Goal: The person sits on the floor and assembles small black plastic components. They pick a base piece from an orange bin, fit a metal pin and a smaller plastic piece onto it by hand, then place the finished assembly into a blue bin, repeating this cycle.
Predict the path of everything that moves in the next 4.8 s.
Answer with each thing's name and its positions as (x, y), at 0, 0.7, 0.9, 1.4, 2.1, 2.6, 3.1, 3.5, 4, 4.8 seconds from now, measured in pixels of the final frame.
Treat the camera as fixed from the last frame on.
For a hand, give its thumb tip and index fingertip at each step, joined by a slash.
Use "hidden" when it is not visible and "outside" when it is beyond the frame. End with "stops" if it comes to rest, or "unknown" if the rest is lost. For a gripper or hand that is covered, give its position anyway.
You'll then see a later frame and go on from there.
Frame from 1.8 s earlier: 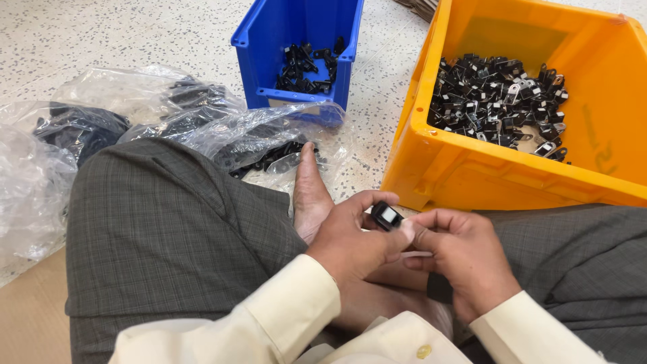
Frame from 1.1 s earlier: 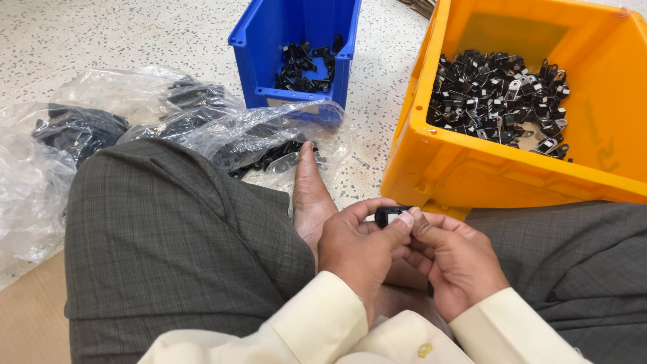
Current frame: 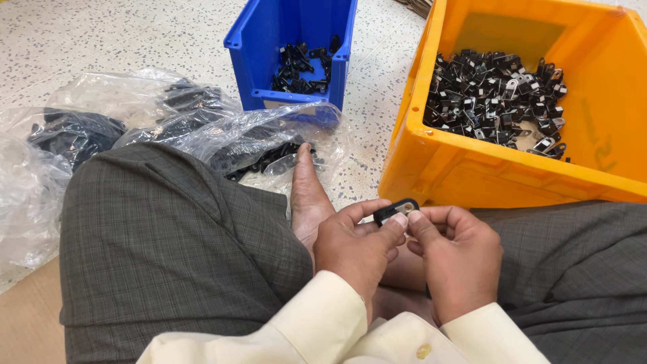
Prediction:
black and silver clip assembly: (395, 211) (392, 211) (392, 200) (392, 210) (395, 218) (406, 226) (408, 218) (387, 218) (405, 218) hidden
left hand: (403, 221)/(390, 207) (398, 216)/(387, 203) (386, 202)/(389, 205) (397, 211)/(388, 206) (390, 211)/(396, 223) (396, 213)/(398, 229) (404, 223)/(399, 221) (386, 215)/(383, 222) (399, 240)/(391, 207) (272, 171)/(279, 156)
right hand: (418, 218)/(417, 219) (411, 221)/(408, 220) (423, 216)/(413, 217) (408, 227)/(404, 224) (424, 217)/(413, 216) (422, 218)/(416, 209) (417, 231)/(411, 237) (415, 231)/(411, 221) (432, 216)/(421, 216) (448, 100)/(447, 98)

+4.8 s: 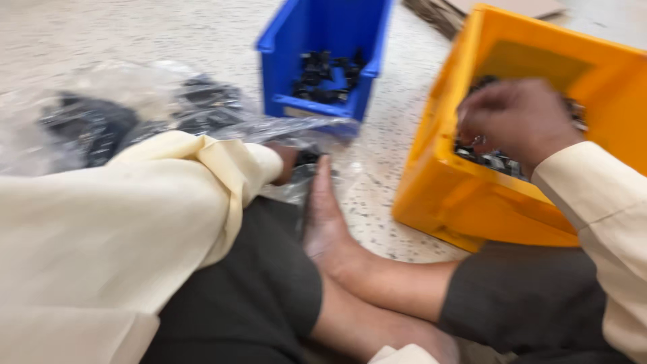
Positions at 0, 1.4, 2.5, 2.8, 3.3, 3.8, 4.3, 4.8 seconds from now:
flat black plastic piece: hidden (310, 173) (430, 247) (428, 252) (405, 262) (405, 260) (404, 258) (398, 260)
black and silver metal base clip: hidden hidden (461, 229) (444, 246) (419, 258) (415, 266) (416, 253) (410, 254)
left hand: (280, 175)/(288, 161) (314, 159)/(306, 170) (416, 232)/(420, 223) (424, 249)/(415, 235) (397, 256)/(396, 254) (401, 262)/(398, 255) (398, 266)/(401, 237) (402, 269)/(387, 251)
right hand: (468, 126)/(467, 123) (316, 158)/(274, 161) (480, 239)/(476, 229) (447, 255)/(453, 240) (419, 269)/(434, 247) (412, 274)/(419, 257) (420, 259)/(420, 247) (411, 260)/(417, 251)

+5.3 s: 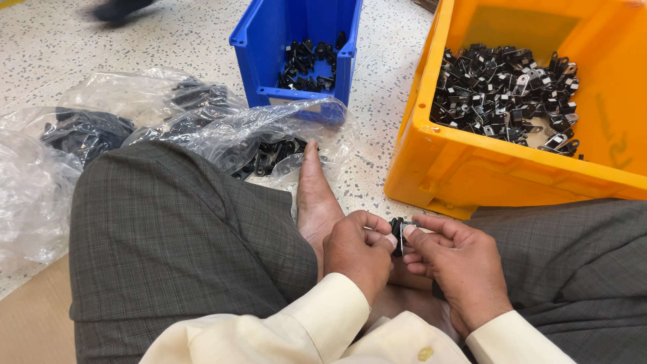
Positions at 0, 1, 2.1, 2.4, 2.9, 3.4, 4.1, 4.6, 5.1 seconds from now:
flat black plastic piece: (396, 237) (394, 248) (404, 235) (398, 232) (397, 232) (400, 241) (395, 230) (394, 224) (401, 229)
black and silver metal base clip: (404, 233) (403, 241) (403, 228) (399, 226) (398, 226) (403, 235) (395, 225) (393, 220) (399, 228)
left hand: (390, 240)/(385, 233) (386, 249)/(386, 249) (400, 241)/(396, 237) (396, 237)/(391, 236) (398, 240)/(393, 237) (394, 249)/(391, 245) (395, 237)/(389, 233) (396, 233)/(391, 233) (400, 237)/(389, 225)
right hand: (411, 234)/(411, 225) (401, 240)/(408, 232) (422, 228)/(415, 234) (419, 229)/(412, 236) (420, 241)/(414, 239) (418, 230)/(418, 240) (412, 242)/(407, 244) (414, 236)/(409, 237) (426, 234)/(420, 238)

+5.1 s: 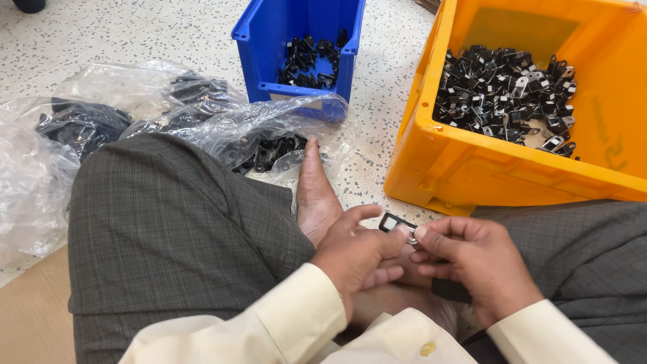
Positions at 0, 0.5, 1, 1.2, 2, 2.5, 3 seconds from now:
flat black plastic piece: (399, 227) (399, 221) (399, 225) (403, 220) (404, 220) (384, 218) (395, 215)
black and silver metal base clip: (397, 226) (400, 223) (401, 225) (405, 221) (407, 220) (387, 218) (398, 214)
left hand: (399, 236)/(387, 224) (390, 221)/(381, 211) (397, 227)/(392, 227) (405, 225)/(395, 229) (406, 224)/(396, 227) (392, 218)/(380, 222) (403, 222)/(385, 216)
right hand: (424, 233)/(418, 237) (432, 224)/(427, 229) (413, 230)/(407, 233) (420, 229)/(413, 229) (420, 228)/(411, 231) (413, 228)/(409, 227) (419, 216)/(411, 218)

